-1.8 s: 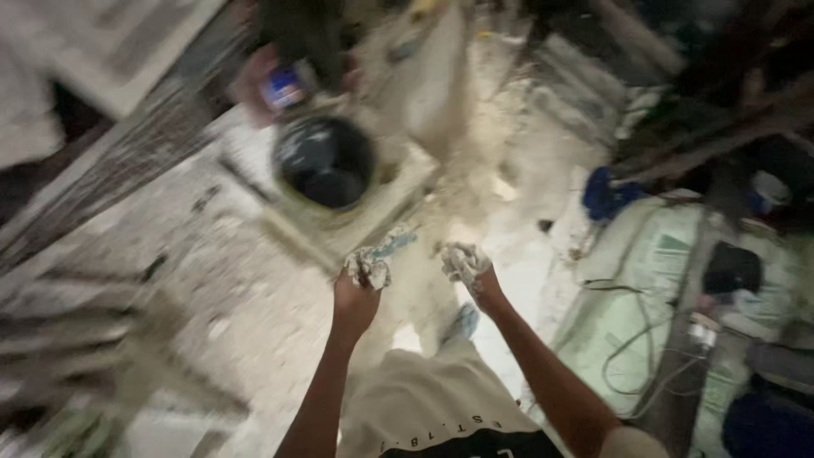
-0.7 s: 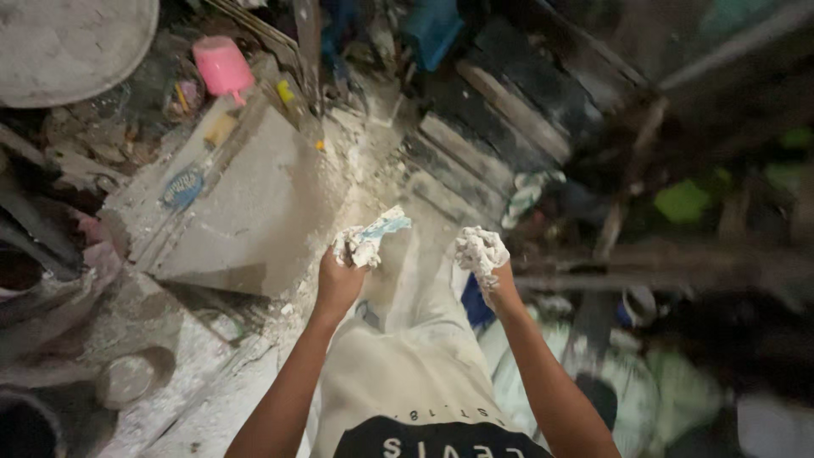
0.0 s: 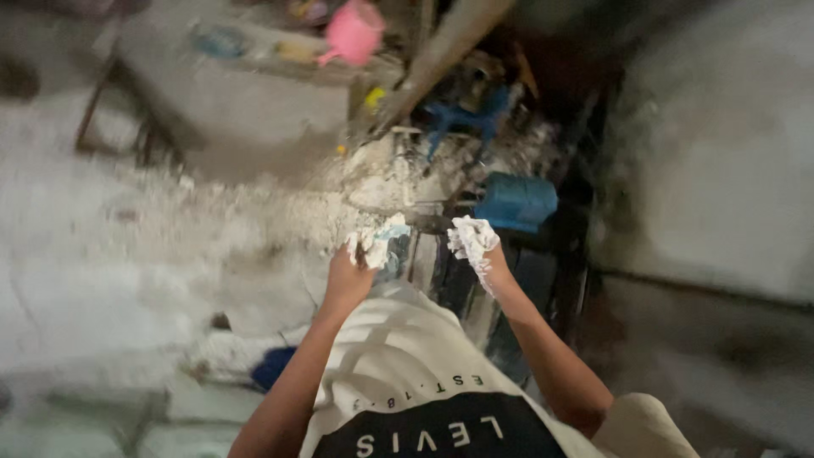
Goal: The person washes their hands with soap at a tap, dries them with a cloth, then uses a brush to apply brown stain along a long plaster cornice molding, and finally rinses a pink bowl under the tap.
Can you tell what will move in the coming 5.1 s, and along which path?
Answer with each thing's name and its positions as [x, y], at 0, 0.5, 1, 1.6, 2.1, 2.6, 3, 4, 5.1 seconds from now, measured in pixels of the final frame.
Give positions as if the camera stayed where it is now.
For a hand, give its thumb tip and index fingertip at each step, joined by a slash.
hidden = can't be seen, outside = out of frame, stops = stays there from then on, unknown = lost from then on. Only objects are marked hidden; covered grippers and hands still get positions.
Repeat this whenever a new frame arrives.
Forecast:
small blue plastic scraper: [385, 233] [345, 282] [358, 254] [340, 231] [333, 211] stops
left hand: [381, 256]/[371, 244] [350, 303]/[340, 296] [363, 273]/[353, 266] [336, 226]/[323, 227] [322, 208]/[315, 213] [370, 166]/[372, 158] [368, 157]/[366, 152] [374, 162]/[372, 153] [376, 152]/[371, 143]
right hand: [464, 227]/[457, 223] [459, 243]/[450, 239] [448, 234]/[443, 233] [367, 198]/[368, 196] [344, 176]/[334, 170] [355, 168]/[350, 164] [361, 163]/[358, 161] [348, 151]/[345, 155] [355, 152]/[354, 159]

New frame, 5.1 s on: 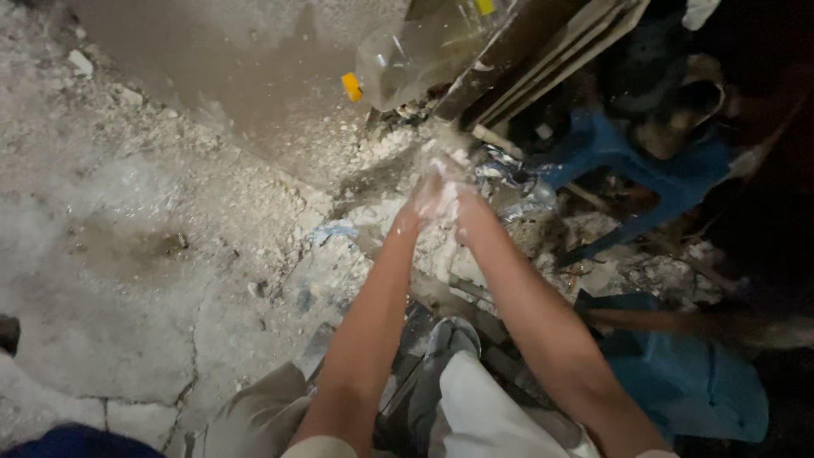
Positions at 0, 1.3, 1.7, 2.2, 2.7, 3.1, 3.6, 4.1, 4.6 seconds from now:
left hand: [463, 155]/[459, 136] [451, 143]/[430, 125] [453, 163]/[443, 140] [440, 155]/[406, 135] [464, 152]/[455, 159] [445, 134]/[451, 128] [433, 176]/[423, 145] [450, 183]/[448, 146] [449, 192]/[450, 154]
right hand: [419, 141]/[411, 153] [412, 174]/[423, 153] [404, 130]/[397, 136] [386, 112]/[372, 133] [441, 158]/[431, 159] [412, 156]/[404, 168] [406, 113]/[389, 128] [437, 133]/[423, 134] [427, 118]/[419, 136]

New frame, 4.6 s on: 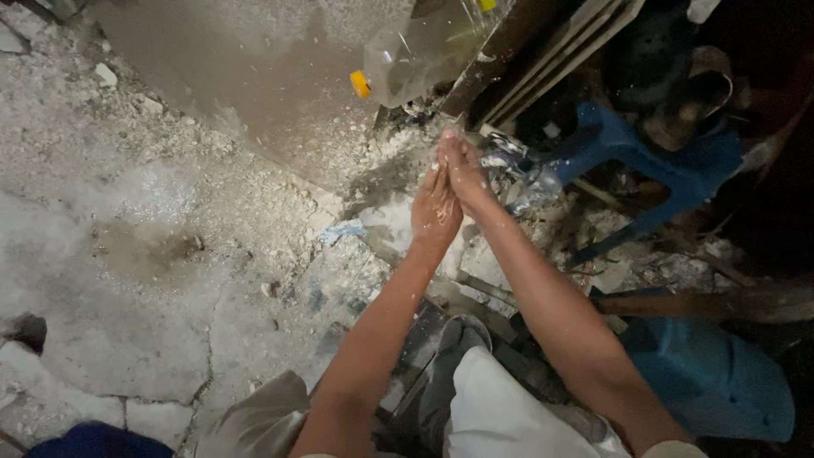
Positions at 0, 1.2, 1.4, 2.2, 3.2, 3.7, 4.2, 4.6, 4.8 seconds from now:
small blue plastic scraper: [342, 232] [342, 232] [342, 232] [342, 232] [337, 227] [425, 172] [447, 166] [444, 158] [442, 161]
left hand: [458, 191]/[458, 154] [452, 182]/[449, 159] [449, 181]/[452, 171] [456, 167]/[420, 158] [345, 224]/[336, 214] [440, 181]/[432, 180] [432, 161]/[445, 175] [423, 149]/[431, 164] [414, 147]/[427, 160]
right hand: [436, 119]/[428, 136] [422, 164]/[446, 126] [400, 227]/[374, 215] [389, 138]/[397, 147] [422, 177]/[411, 178] [421, 213]/[406, 235] [440, 156]/[417, 163] [436, 153]/[423, 172] [433, 152]/[422, 175]

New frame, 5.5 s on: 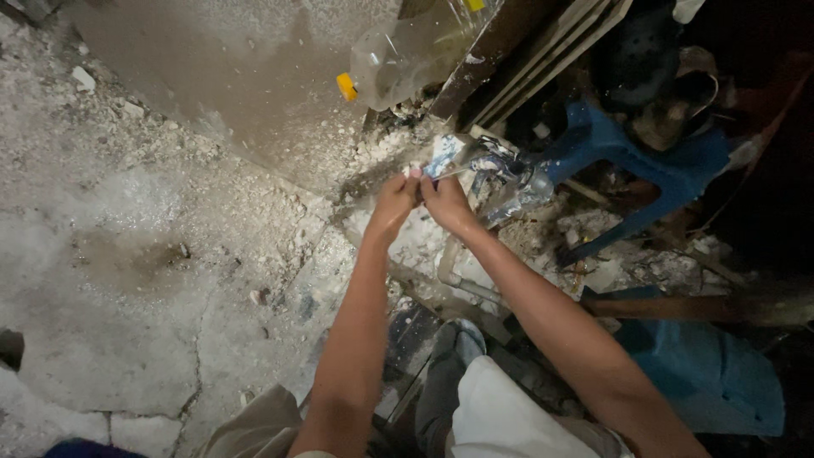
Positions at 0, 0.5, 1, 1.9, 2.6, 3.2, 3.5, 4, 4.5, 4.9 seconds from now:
small blue plastic scraper: [439, 160] [416, 178] [420, 181] [418, 176] [409, 182] [412, 180] [415, 184] [414, 182] [414, 191] [434, 158]
left hand: [418, 166]/[426, 179] [419, 162]/[422, 171] [422, 169]/[435, 168] [422, 158]/[434, 158] [385, 148]/[410, 155] [400, 150]/[418, 157] [404, 149]/[423, 154] [400, 148]/[423, 154] [406, 144]/[421, 167] [414, 154]/[417, 156]
right hand: [417, 167]/[419, 169] [418, 179]/[418, 177] [429, 184]/[424, 172] [417, 191]/[419, 176] [403, 195]/[409, 178] [413, 185]/[407, 185] [416, 188]/[411, 183] [412, 185]/[408, 183] [414, 196]/[406, 194] [430, 148]/[451, 130]

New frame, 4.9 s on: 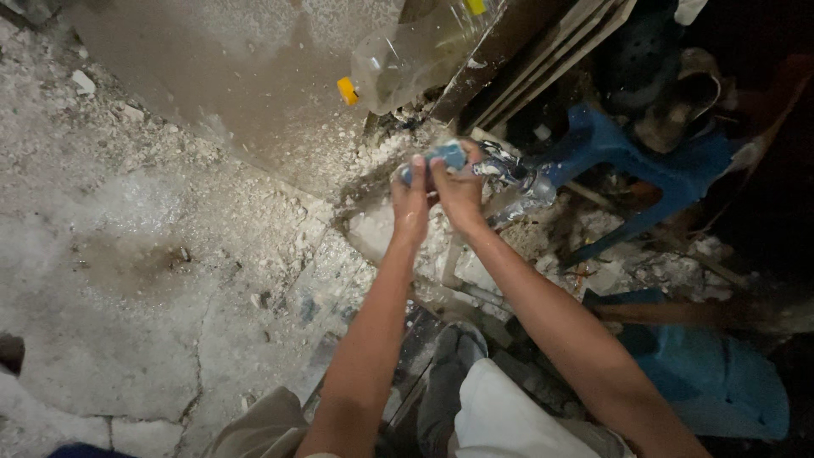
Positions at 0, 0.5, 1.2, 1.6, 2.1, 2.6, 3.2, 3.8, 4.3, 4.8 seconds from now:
small blue plastic scraper: [435, 162] [437, 163] [417, 163] [422, 179] [438, 175] [442, 180] hidden hidden [437, 179] hidden
left hand: [415, 157]/[419, 159] [397, 162]/[411, 161] [407, 167]/[396, 145] [399, 148]/[415, 151] [434, 166]/[434, 168] [445, 164]/[443, 165] [458, 178]/[446, 159] [443, 165]/[424, 139] [416, 166]/[426, 152] [438, 166]/[429, 138]
right hand: [431, 152]/[453, 134] [447, 143]/[454, 138] [446, 165]/[446, 161] [434, 175]/[435, 167] [430, 158]/[422, 157] [455, 132]/[436, 144] [447, 145]/[422, 148] [426, 147]/[414, 144] [437, 130]/[414, 149] [438, 146]/[419, 139]

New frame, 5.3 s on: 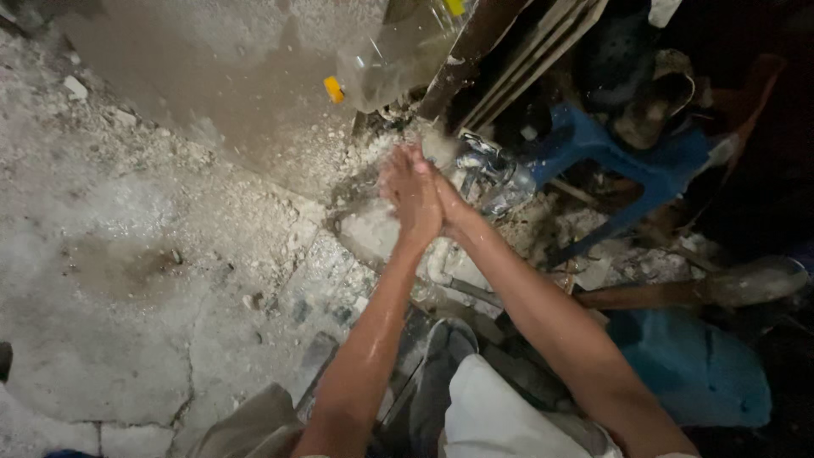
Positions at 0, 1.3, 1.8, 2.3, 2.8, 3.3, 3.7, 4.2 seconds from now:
left hand: [421, 158]/[412, 139] [451, 238]/[424, 198] unknown
right hand: [420, 154]/[403, 148] [418, 183]/[401, 199] unknown

